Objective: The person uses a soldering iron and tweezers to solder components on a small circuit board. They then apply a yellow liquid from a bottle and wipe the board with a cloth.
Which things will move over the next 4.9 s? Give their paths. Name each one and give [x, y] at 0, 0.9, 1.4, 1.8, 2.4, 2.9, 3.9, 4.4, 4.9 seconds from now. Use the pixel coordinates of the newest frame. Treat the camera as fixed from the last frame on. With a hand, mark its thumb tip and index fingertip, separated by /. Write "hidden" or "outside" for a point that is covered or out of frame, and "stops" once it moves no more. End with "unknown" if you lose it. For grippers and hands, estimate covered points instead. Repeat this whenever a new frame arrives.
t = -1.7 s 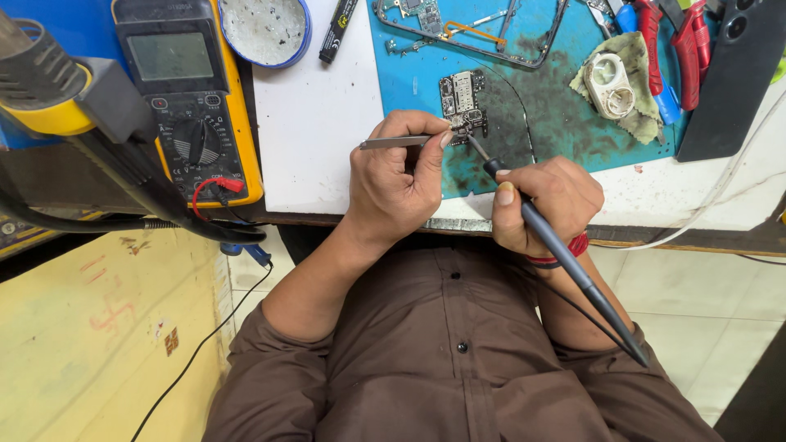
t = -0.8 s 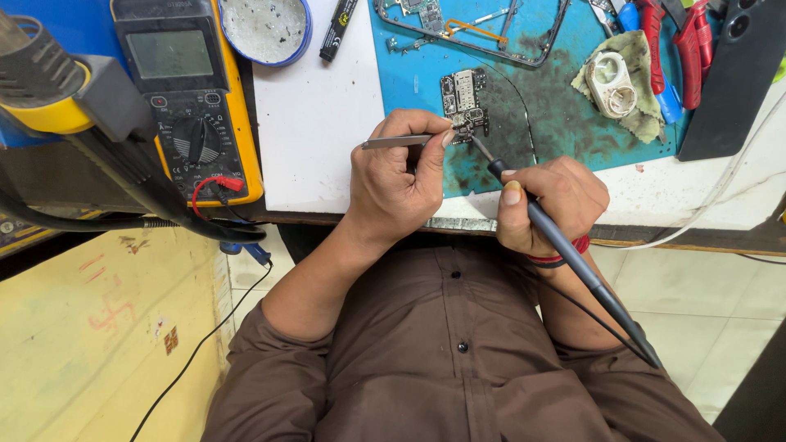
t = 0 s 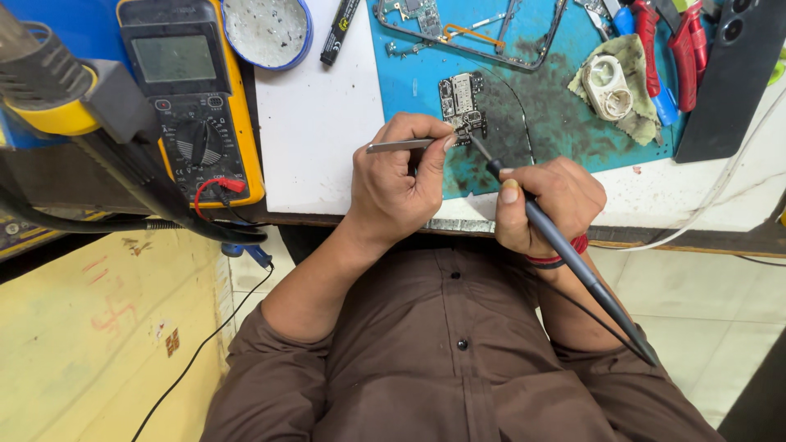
blue-grey soldering iron: [561, 244] [561, 245] [561, 245] [557, 244] [565, 249] [567, 249] [557, 223] [493, 146] [496, 149]
metal tweezers: [413, 144] [413, 145] [414, 145] [411, 144] [410, 145] [411, 146] [404, 144] [378, 132] [254, 79]
left hand: [449, 135]/[442, 129] [450, 136]/[443, 130] [449, 135]/[442, 129] [448, 136]/[441, 130] [447, 136]/[440, 130] [448, 136]/[441, 130] [443, 135]/[438, 131] [422, 122]/[409, 109] [270, 54]/[258, 38]
right hand: [506, 179]/[514, 178] [509, 179]/[513, 179] [508, 178]/[515, 180] [506, 179]/[514, 179] [509, 182]/[516, 180] [509, 182]/[517, 181] [525, 173]/[536, 156] [442, 145]/[494, 87] [452, 136]/[491, 87]

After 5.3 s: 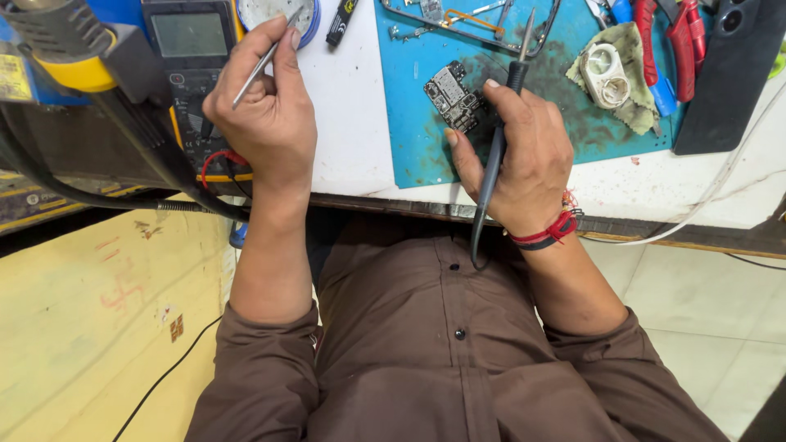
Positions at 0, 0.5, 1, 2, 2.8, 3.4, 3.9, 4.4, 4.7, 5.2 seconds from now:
blue-grey soldering iron: [499, 141] [538, 144] [573, 221] [571, 234] [563, 237] [566, 238] [581, 241] [501, 142] [542, 152] [562, 242]
metal tweezers: [267, 58] [268, 84] [405, 129] [410, 140] [412, 140] [412, 140] [408, 135] [385, 132] [401, 135] [419, 143]
small black circuit board: [456, 98] [455, 101] [455, 101] [455, 101] [455, 101] [455, 101] [455, 101] [455, 98] [453, 115] [452, 116]
left hand: [286, 33]/[279, 18] [308, 58]/[302, 50] [441, 119]/[436, 115] [451, 133]/[445, 124] [451, 133]/[444, 124] [450, 133]/[444, 124] [449, 127]/[444, 120] [423, 123]/[411, 114] [441, 126]/[432, 118] [452, 134]/[446, 125]
right hand: [454, 131]/[492, 82] [511, 122]/[555, 84] [530, 173]/[541, 159] [525, 180]/[532, 173] [515, 187]/[527, 177] [522, 191]/[530, 180] [531, 175]/[536, 171] [461, 135]/[493, 95] [511, 144]/[566, 94] [514, 182]/[520, 176]

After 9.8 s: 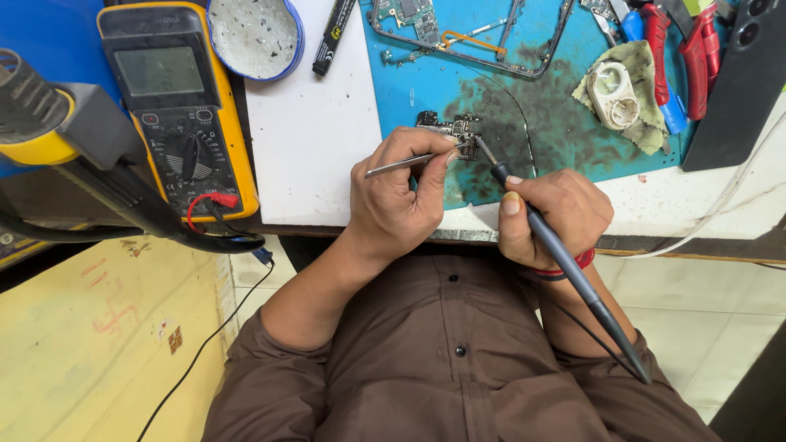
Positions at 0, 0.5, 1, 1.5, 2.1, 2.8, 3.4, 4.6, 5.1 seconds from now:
blue-grey soldering iron: [561, 254] [563, 255] [562, 254] [561, 254] [563, 254] [562, 255] [563, 254] [579, 257] [577, 256]

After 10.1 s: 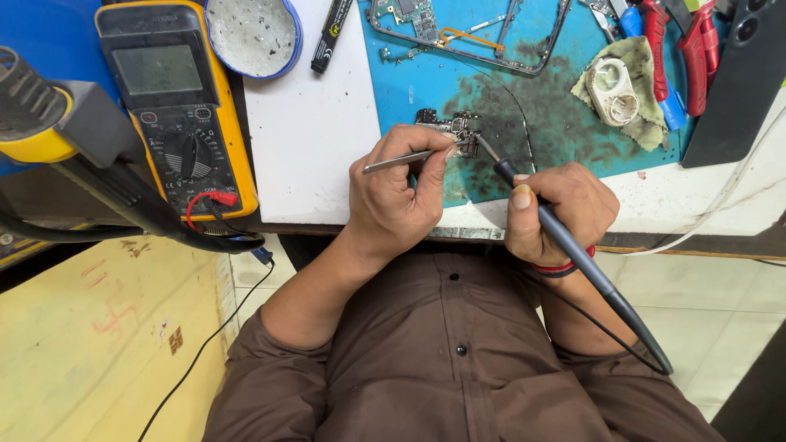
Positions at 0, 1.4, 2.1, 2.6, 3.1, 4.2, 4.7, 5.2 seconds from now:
blue-grey soldering iron: [577, 252] [585, 257] [556, 232] [536, 253] [538, 256] [533, 246] stops
right hand: [518, 180]/[530, 183] [523, 186]/[533, 191] [521, 187]/[535, 172] [504, 200]/[518, 199] [508, 200]/[520, 200] [504, 194]/[516, 194] stops

